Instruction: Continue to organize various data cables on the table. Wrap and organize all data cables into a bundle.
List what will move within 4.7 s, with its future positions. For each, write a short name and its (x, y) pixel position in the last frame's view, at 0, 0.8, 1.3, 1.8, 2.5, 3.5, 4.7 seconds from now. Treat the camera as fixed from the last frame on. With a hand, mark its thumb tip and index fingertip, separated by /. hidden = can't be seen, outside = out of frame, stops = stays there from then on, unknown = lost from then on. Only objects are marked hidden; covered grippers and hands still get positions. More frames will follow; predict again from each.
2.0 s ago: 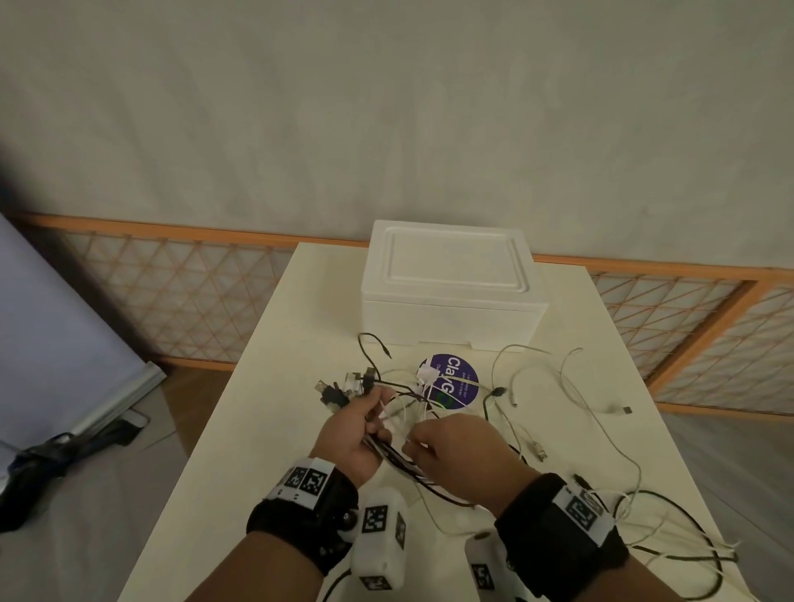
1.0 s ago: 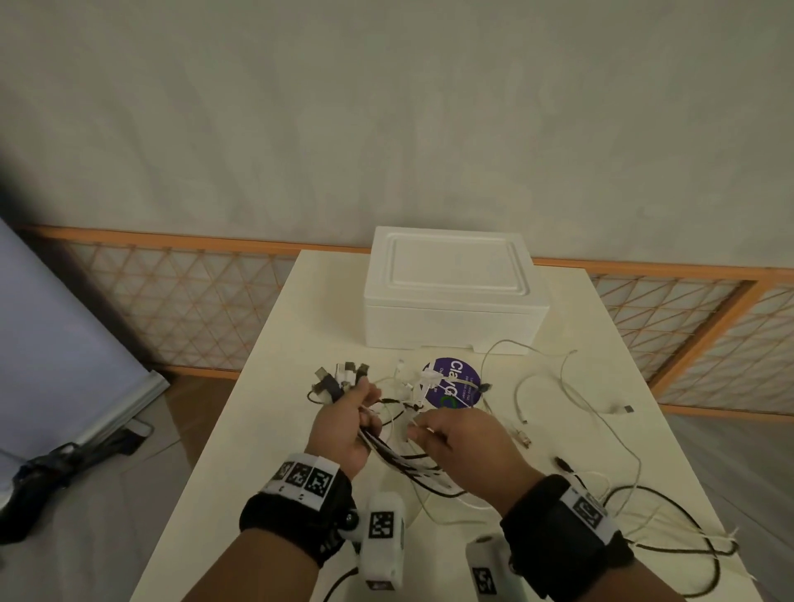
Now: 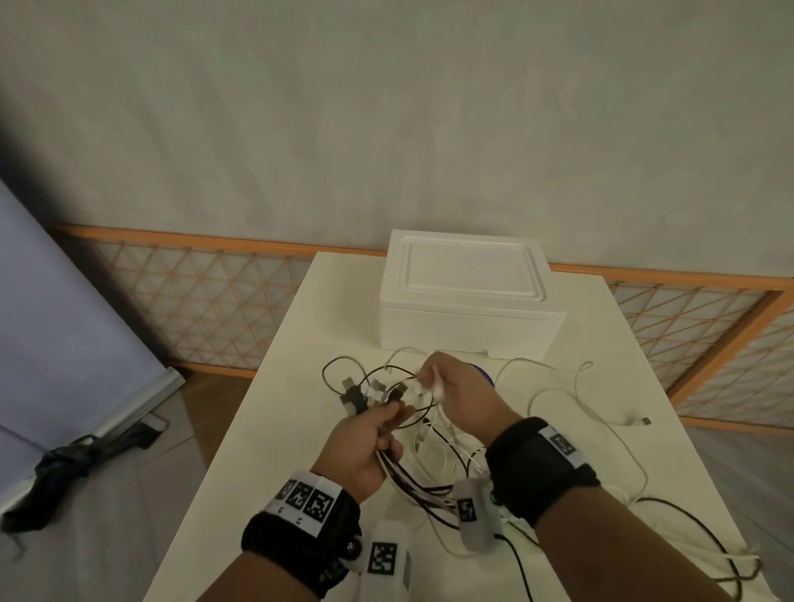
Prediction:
bundle of black and white data cables: (392, 467) (325, 481) (409, 454) (353, 558) (406, 487) (410, 488) (350, 440)
white data cable: (437, 387) (511, 429) hidden hidden hidden hidden hidden
left hand: (398, 404)/(403, 406) (308, 416)/(297, 425) (400, 373)/(389, 394) (334, 479)/(322, 492) (426, 423)/(426, 411) (408, 396)/(421, 416) (342, 336)/(346, 361)
right hand: (429, 374)/(417, 384) (563, 397)/(597, 443) (437, 474)/(432, 458) (496, 548)/(509, 537) (435, 415)/(438, 423) (407, 473)/(396, 454) (363, 447)/(367, 374)

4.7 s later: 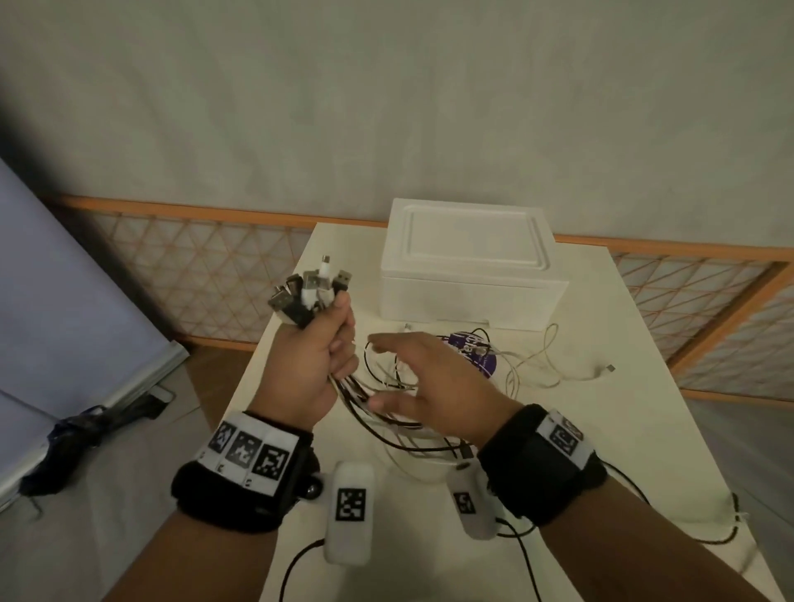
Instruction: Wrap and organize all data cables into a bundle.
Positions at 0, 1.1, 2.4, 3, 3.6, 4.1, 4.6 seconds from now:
bundle of black and white data cables: (352, 397) (444, 382) (398, 531) (388, 508) (384, 437) (341, 460) (326, 486)
long white data cable: hidden hidden (390, 444) (386, 418) (535, 432) (556, 396) (655, 350)
left hand: (344, 296)/(348, 322) (449, 304)/(464, 333) (363, 444)/(357, 475) (362, 428)/(382, 430) (354, 373)/(365, 377) (312, 391)/(304, 411) (308, 417)/(291, 433)
right hand: (365, 405)/(369, 336) (442, 399)/(435, 360) (492, 439)/(479, 428) (405, 471)/(419, 467) (614, 438)/(662, 471) (657, 386)/(661, 387) (638, 307)/(598, 313)

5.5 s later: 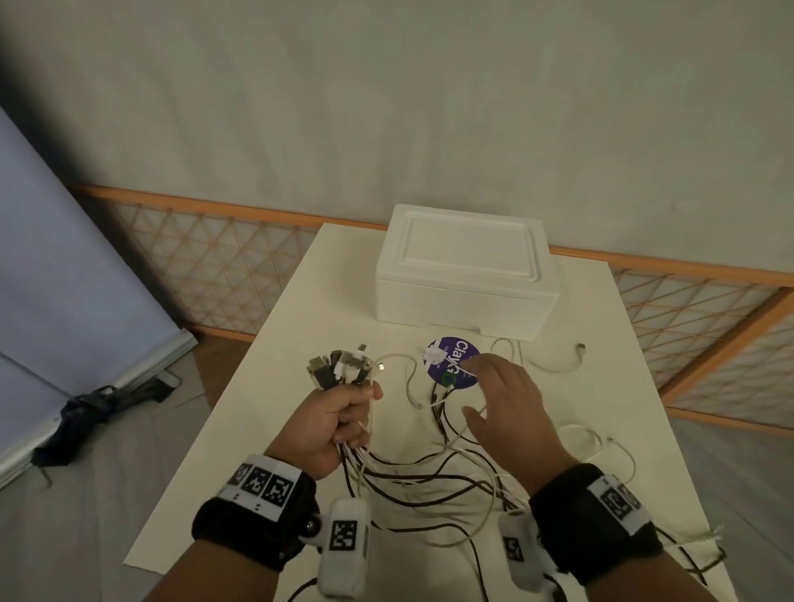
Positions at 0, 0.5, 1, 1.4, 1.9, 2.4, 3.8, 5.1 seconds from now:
bundle of black and white data cables: (357, 464) (355, 471) (385, 468) (370, 453) (392, 449) (355, 480) (394, 424) (317, 452)
thin black cable: (440, 410) (440, 410) (440, 410) (440, 410) (440, 410) (440, 410) (427, 429) (416, 390)
long white data cable: (399, 362) (423, 352) (447, 317) (541, 349) hidden hidden hidden hidden
left hand: (379, 393)/(379, 394) (370, 409)/(377, 413) (405, 388)/(426, 395) (361, 371)/(361, 381) (400, 373)/(396, 405) (319, 402)/(321, 430) (395, 342)/(391, 379) (299, 369)/(292, 400)
right hand: (469, 414)/(462, 366) (460, 342)/(449, 347) (461, 285)/(460, 292) (607, 322)/(598, 311) (375, 481)/(397, 375) (449, 514)/(460, 486) (401, 403)/(390, 386) (466, 368)/(464, 371)

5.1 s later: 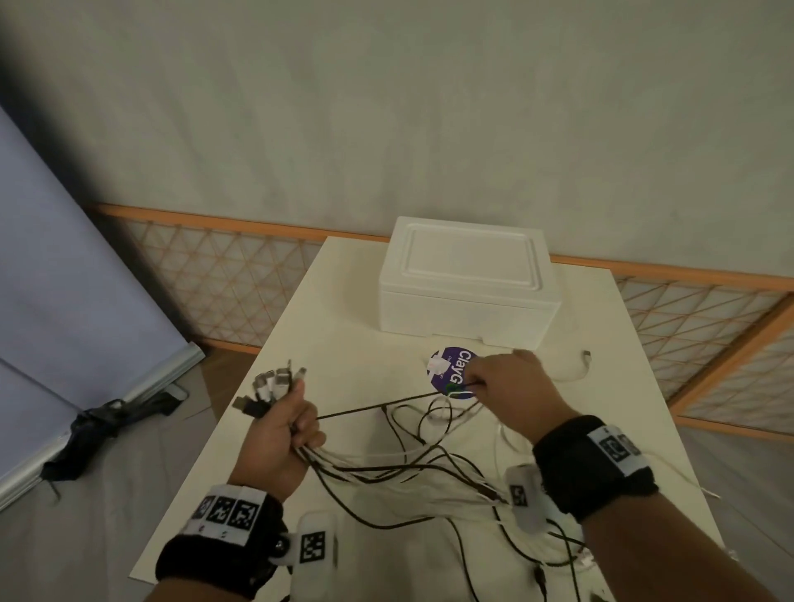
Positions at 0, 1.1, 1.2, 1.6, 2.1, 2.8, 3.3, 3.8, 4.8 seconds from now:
bundle of black and white data cables: (320, 463) (324, 468) (349, 460) (361, 457) (379, 454) (382, 461) (384, 462) (363, 458) (304, 480)
thin black cable: (416, 400) (480, 406) (454, 412) (471, 387) (440, 393) (438, 408) (441, 420) (433, 407) (420, 399)
thin white cable: hidden hidden hidden hidden hidden (403, 380) (427, 372) (441, 433) (597, 350)
left hand: (302, 380)/(295, 411) (314, 392)/(317, 400) (352, 381)/(352, 396) (366, 385)/(369, 396) (390, 377)/(389, 375) (414, 392)/(412, 381) (415, 400)/(408, 383) (375, 388)/(370, 383) (304, 411)/(301, 424)
right hand: (467, 377)/(466, 381) (494, 403)/(495, 400) (481, 415)/(465, 405) (482, 373)/(461, 366) (450, 382)/(436, 379) (417, 379)/(407, 377) (413, 377)/(407, 365) (460, 424)/(455, 425) (675, 334)/(674, 331)

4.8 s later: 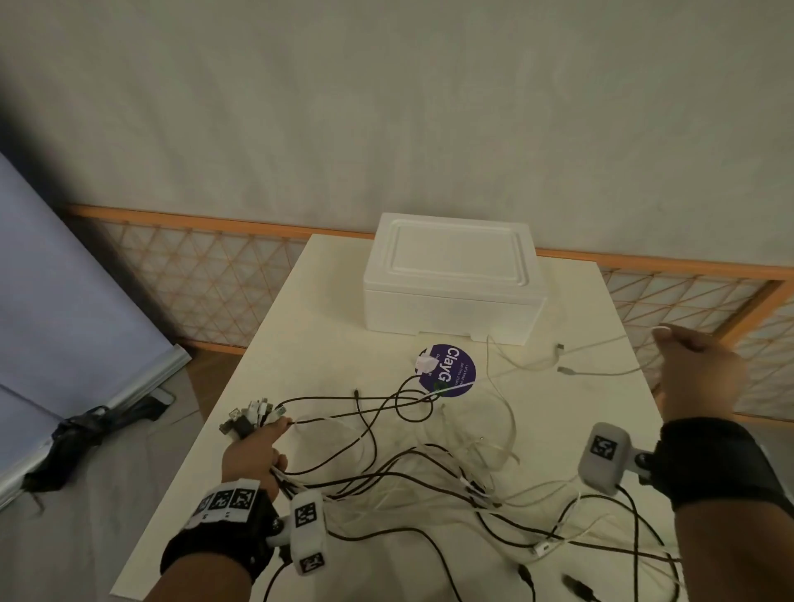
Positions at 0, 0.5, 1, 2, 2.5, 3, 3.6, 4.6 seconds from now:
bundle of black and white data cables: (290, 487) (332, 465) (310, 472) (327, 473) (310, 468) (346, 428) (331, 412) (342, 424)
thin black cable: (404, 402) (397, 392) (414, 337) (366, 392) (395, 354) (404, 358) (393, 361) (367, 330)
left hand: (289, 416)/(285, 429) (339, 380)/(344, 380) (301, 383)/(312, 391) (347, 400)/(322, 418) (325, 387)/(321, 395) (380, 357)/(376, 350) (361, 346)/(346, 333) (321, 333)/(330, 349)
right hand: (660, 328)/(659, 325) (423, 398)/(427, 363) (430, 351)/(452, 343) (380, 382)/(382, 379) (403, 305)/(407, 328) (361, 318)/(358, 329) (403, 358)/(406, 359) (372, 329)/(372, 337)

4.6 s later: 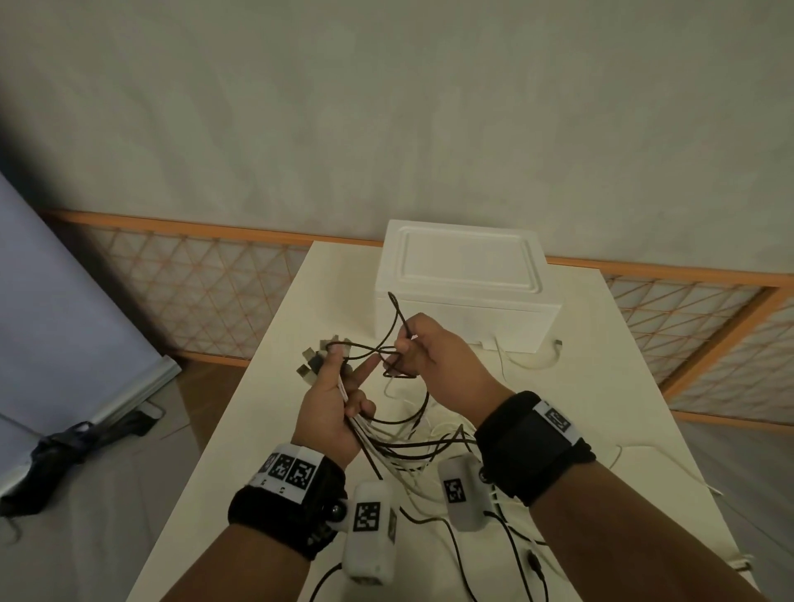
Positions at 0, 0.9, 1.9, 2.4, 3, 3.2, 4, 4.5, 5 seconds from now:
bundle of black and white data cables: (367, 439) (377, 452) (332, 471) (346, 463) (308, 494) (297, 507) (290, 513) (352, 449) (384, 453)
thin black cable: (392, 340) (409, 324) (545, 246) (625, 416) (579, 448) (591, 454) hidden hidden hidden
cream looped data cable: hidden hidden (452, 431) (452, 431) (452, 431) (452, 431) (466, 387) (469, 330) (503, 352)
left hand: (343, 343)/(352, 360) (406, 373)/(396, 357) (347, 401)/(333, 392) (353, 379)/(352, 390) (269, 415)/(271, 428) (272, 425)/(263, 446) (271, 433)/(254, 452) (344, 364)/(346, 372) (378, 364)/(381, 368)
right hand: (398, 339)/(399, 347) (397, 335)/(396, 343) (643, 225)/(620, 216) (476, 385)/(470, 316) (449, 519)/(439, 500) (433, 545)/(432, 468) (484, 388)/(472, 387) (475, 313)/(458, 307) (488, 325)/(474, 318)

